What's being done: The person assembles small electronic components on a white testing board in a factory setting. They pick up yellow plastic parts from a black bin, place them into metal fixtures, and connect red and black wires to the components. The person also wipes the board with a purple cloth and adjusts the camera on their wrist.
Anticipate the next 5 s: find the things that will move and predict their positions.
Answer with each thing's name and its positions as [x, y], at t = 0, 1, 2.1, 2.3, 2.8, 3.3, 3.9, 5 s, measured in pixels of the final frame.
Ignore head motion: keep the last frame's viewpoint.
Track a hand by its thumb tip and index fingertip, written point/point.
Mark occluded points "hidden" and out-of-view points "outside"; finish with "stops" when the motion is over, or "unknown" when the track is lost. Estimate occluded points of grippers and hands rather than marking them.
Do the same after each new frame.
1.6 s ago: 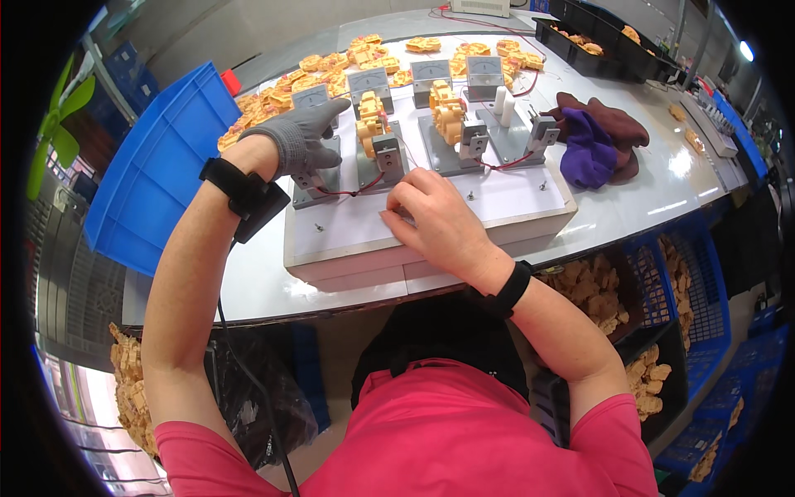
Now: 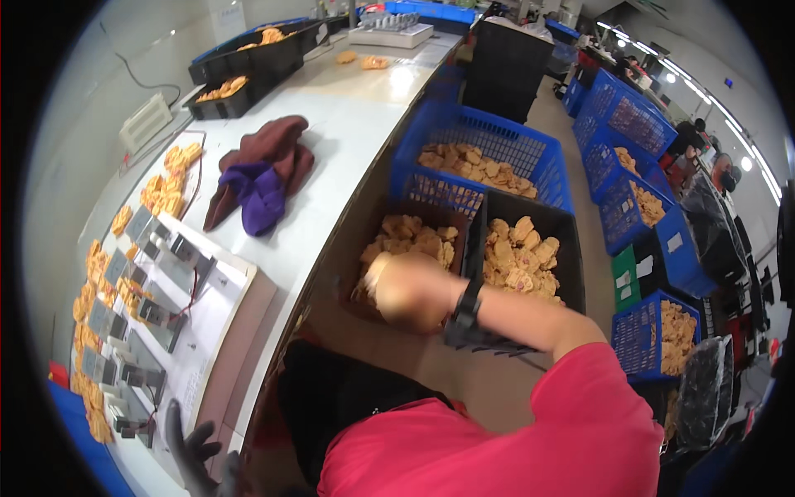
yellow plastic gearbox housing: [132, 296] [132, 296] [132, 296] [132, 296] [132, 296] [132, 296] [132, 296] [103, 414]
left hand: [211, 452]/[185, 422] [191, 480]/[176, 468] [202, 485]/[183, 474] [205, 463]/[176, 458] [199, 464]/[174, 460] [201, 479]/[181, 471] [175, 484]/[151, 475] [108, 434]/[92, 414]
right hand: [389, 278]/[380, 280] [208, 337]/[203, 329] [222, 333]/[212, 327] [233, 310]/[223, 307] [227, 310]/[218, 309] [220, 332]/[213, 327] [183, 331]/[164, 298] [188, 295]/[173, 279]

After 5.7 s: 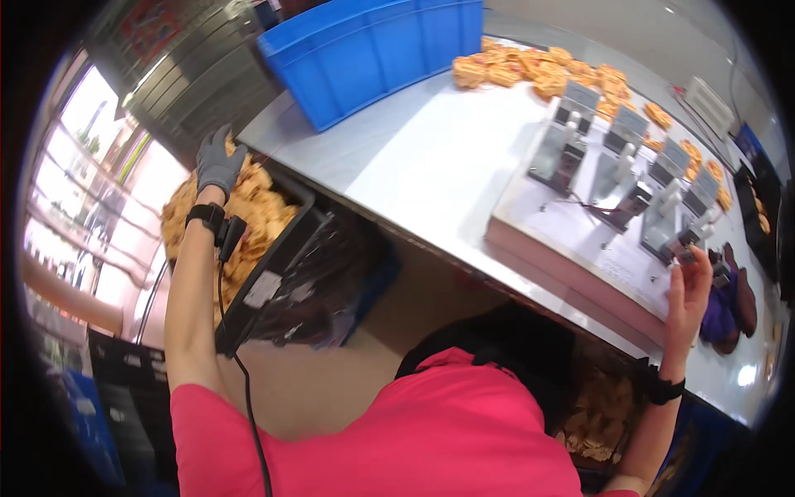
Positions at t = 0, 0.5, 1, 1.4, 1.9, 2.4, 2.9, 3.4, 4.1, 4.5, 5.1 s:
yellow plastic gearbox housing with red wire: [470, 71] [475, 67] [483, 94] [451, 82] [503, 167] [533, 212] [485, 178] [457, 140] [478, 117] [495, 113] [520, 101]
left hand: [246, 151]/[233, 129] [476, 89]/[465, 52] [479, 111]/[474, 83] [424, 94]/[448, 91] [466, 179]/[494, 181] [487, 213]/[501, 186] [459, 180]/[489, 171] [429, 120]/[462, 130] [453, 103]/[473, 116] [478, 95]/[502, 118] [512, 76]/[523, 105]
right hand: [676, 271]/[691, 244] [670, 300]/[691, 271] [670, 294]/[694, 261] [683, 277]/[703, 251] [568, 218]/[577, 173] [595, 218]/[582, 197] [481, 267]/[497, 225] [566, 189]/[579, 166] [555, 197]/[561, 171] [553, 201]/[561, 173] [550, 201]/[558, 171]

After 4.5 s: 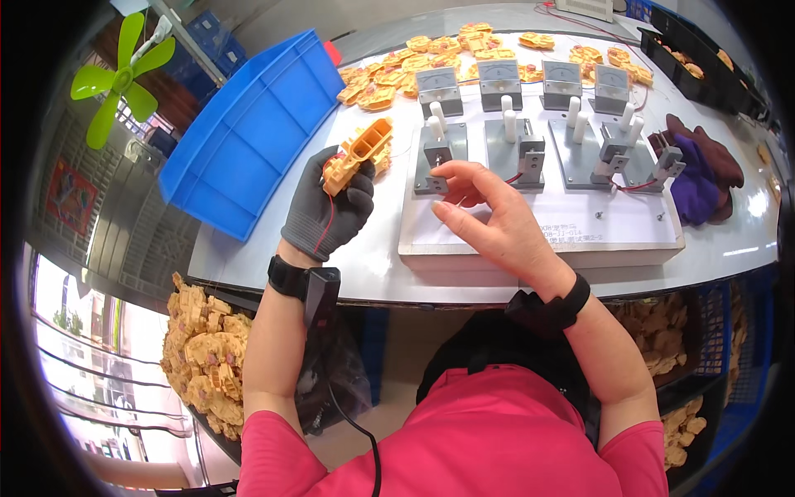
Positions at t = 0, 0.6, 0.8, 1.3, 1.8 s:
yellow plastic gearbox housing with red wire: [356, 154] [376, 126] [381, 126] [377, 113] [424, 112]
left hand: [334, 147]/[368, 153] [358, 107]/[382, 126] [361, 104]/[383, 130] [359, 102]/[372, 116] [417, 100]/[409, 81]

